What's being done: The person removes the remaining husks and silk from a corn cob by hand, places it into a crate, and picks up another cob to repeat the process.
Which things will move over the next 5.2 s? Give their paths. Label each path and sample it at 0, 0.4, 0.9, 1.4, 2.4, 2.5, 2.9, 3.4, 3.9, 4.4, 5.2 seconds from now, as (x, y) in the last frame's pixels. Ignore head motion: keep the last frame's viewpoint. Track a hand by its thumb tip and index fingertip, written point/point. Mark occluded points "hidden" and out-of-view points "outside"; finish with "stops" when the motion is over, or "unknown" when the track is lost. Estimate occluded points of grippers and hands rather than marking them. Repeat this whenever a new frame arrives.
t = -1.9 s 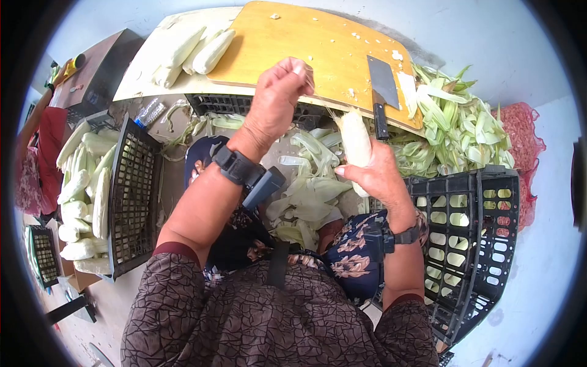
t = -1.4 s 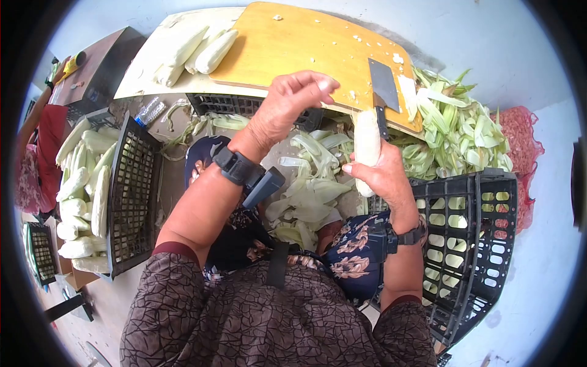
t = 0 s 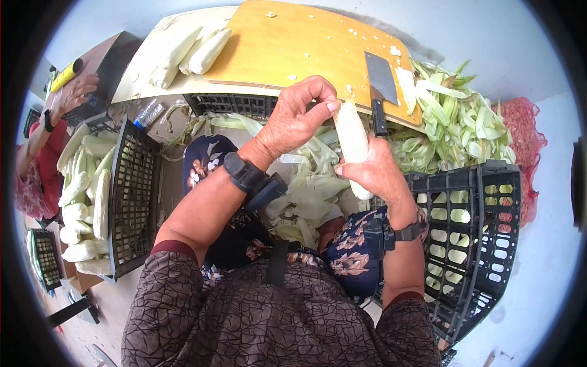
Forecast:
pale corn cob in inner husk: (353, 145) (352, 147) (366, 145) (364, 146) (355, 147) (354, 148) (354, 148) (353, 149) (370, 148) (364, 148) (360, 148)
left hand: (335, 105)/(332, 108) (327, 92)/(325, 99) (281, 55)/(284, 73) (339, 112)/(346, 99) (339, 115)/(333, 116) (338, 112)/(332, 115) (339, 109)/(334, 114) (337, 104)/(331, 111) (303, 69)/(304, 93) (341, 119)/(346, 111) (339, 118)/(335, 117)
right hand: (343, 167)/(348, 153) (343, 171)/(349, 158) (351, 169)/(353, 154) (349, 169)/(352, 153) (342, 171)/(345, 157) (342, 172)/(345, 159) (344, 172)/(347, 162) (346, 172)/(347, 158) (355, 172)/(354, 159) (351, 172)/(349, 158) (348, 168)/(352, 152)

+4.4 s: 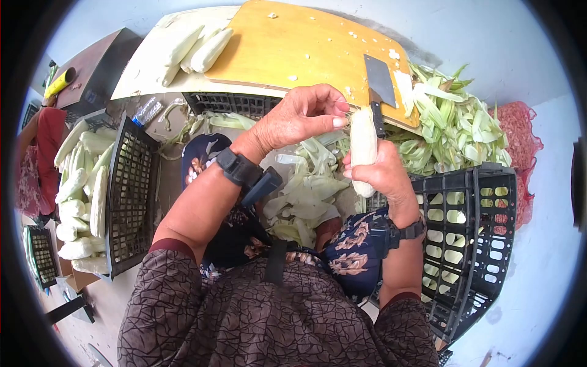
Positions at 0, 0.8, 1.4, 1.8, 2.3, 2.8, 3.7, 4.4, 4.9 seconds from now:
pale corn cob in inner husk: (363, 149) (359, 149) (355, 148) (356, 149) (361, 143) (365, 140) (337, 143) (357, 141) (330, 165)
left hand: (342, 120)/(347, 112) (340, 119)/(336, 118) (336, 118)/(333, 115) (293, 59)/(296, 75) (344, 117)/(340, 116) (308, 93)/(306, 97) (347, 169)/(354, 138) (339, 186)/(332, 128) (329, 196)/(332, 161)
right hand: (350, 172)/(348, 158) (347, 169)/(351, 153) (343, 169)/(351, 153) (348, 169)/(352, 155) (348, 162)/(348, 147) (353, 164)/(348, 147) (326, 177)/(323, 152) (341, 163)/(337, 142) (371, 155)/(375, 124)

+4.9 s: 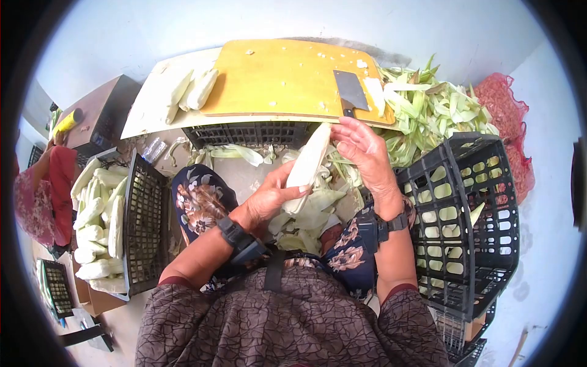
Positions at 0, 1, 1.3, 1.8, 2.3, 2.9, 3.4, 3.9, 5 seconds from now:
pale corn cob in inner husk: (308, 166) (321, 176) (318, 177) (313, 174) (316, 175) (319, 173) (319, 171) (316, 172) (312, 176)
left hand: (311, 191)/(311, 164) (318, 198)/(321, 170) (316, 201)/(318, 173) (311, 201)/(310, 169) (314, 200)/(313, 169) (316, 198)/(315, 168) (315, 198)/(316, 167) (310, 197)/(311, 169) (304, 187)/(310, 168)
right hand: (335, 147)/(337, 123) (346, 132)/(343, 135) (385, 117)/(375, 125) (360, 127)/(355, 124) (340, 140)/(338, 137) (344, 134)/(345, 137) (355, 125)/(354, 131) (396, 119)/(386, 125) (341, 138)/(335, 136)

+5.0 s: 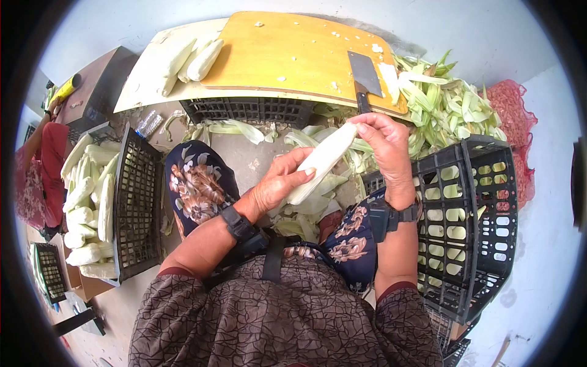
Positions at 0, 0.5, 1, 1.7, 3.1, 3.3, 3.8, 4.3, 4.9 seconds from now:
left hand: (313, 173)/(320, 152) (315, 172)/(322, 154) (316, 170)/(325, 157) (314, 172)/(325, 162) (311, 166)/(321, 158) (312, 167)/(322, 159) (313, 168)/(323, 159) (315, 169)/(324, 166) (312, 171)/(323, 170)
right hand: (359, 124)/(353, 121) (359, 126)/(356, 125) (364, 118)/(365, 123) (390, 110)/(383, 116) (366, 120)/(361, 112) (361, 125)/(355, 119) (354, 132)/(349, 127) (359, 128)/(358, 128) (389, 113)/(384, 113)

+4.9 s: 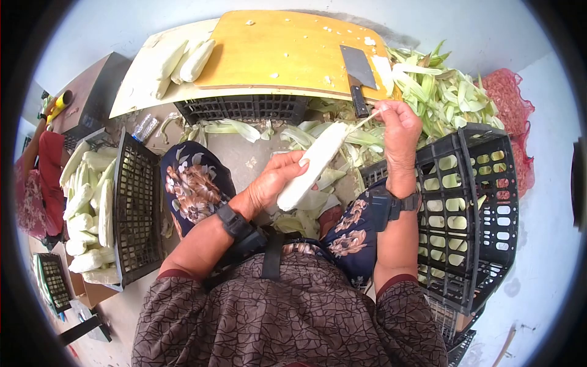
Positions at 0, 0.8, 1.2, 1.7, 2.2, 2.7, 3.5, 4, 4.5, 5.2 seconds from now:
pale corn cob in inner husk: (313, 164) (313, 163) (311, 163) (313, 168) (312, 163) (311, 150) (332, 116) (323, 131) (318, 140) (317, 143)
left hand: (308, 166)/(319, 164) (305, 162)/(317, 160) (306, 163)/(317, 161) (306, 166)/(318, 166) (305, 164)/(319, 160) (308, 159)/(319, 149) (332, 117)/(341, 103) (308, 102)/(314, 94) (313, 111)/(318, 104) (314, 114)/(315, 106)
right hand: (383, 104)/(378, 105) (361, 113)/(357, 107) (344, 122)/(338, 115) (372, 105)/(367, 110) (406, 100)/(399, 104) (352, 108)/(348, 104) (322, 122)/(317, 114) (308, 144)/(310, 134) (302, 154)/(312, 146) (301, 157)/(313, 149)

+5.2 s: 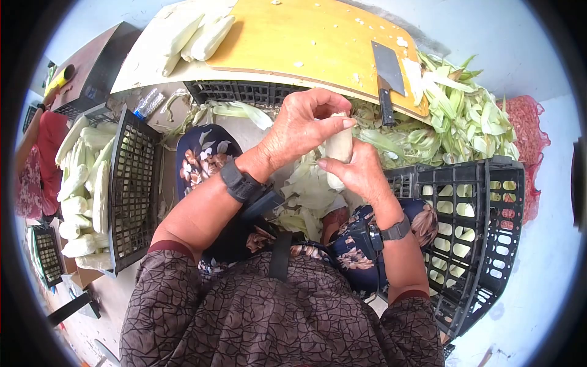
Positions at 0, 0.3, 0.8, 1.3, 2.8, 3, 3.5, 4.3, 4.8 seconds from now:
pale corn cob in inner husk: (338, 149) (339, 149) (333, 148) (331, 149) (353, 154) (357, 152) (357, 151) (349, 158) (353, 158)
left hand: (345, 121)/(346, 110) (341, 121)/(346, 116) (333, 112)/(335, 114) (325, 102)/(322, 109) (297, 63)/(301, 86) (303, 70)/(299, 91) (340, 104)/(342, 104) (307, 70)/(310, 109) (345, 134)/(354, 127)
right hand: (321, 163)/(333, 153) (320, 164)/(335, 155) (318, 166)/(336, 154) (318, 166)/(338, 156) (343, 171)/(355, 162) (343, 170)/(357, 160) (347, 167)/(357, 157) (337, 179)/(344, 164) (341, 178)/(344, 160)

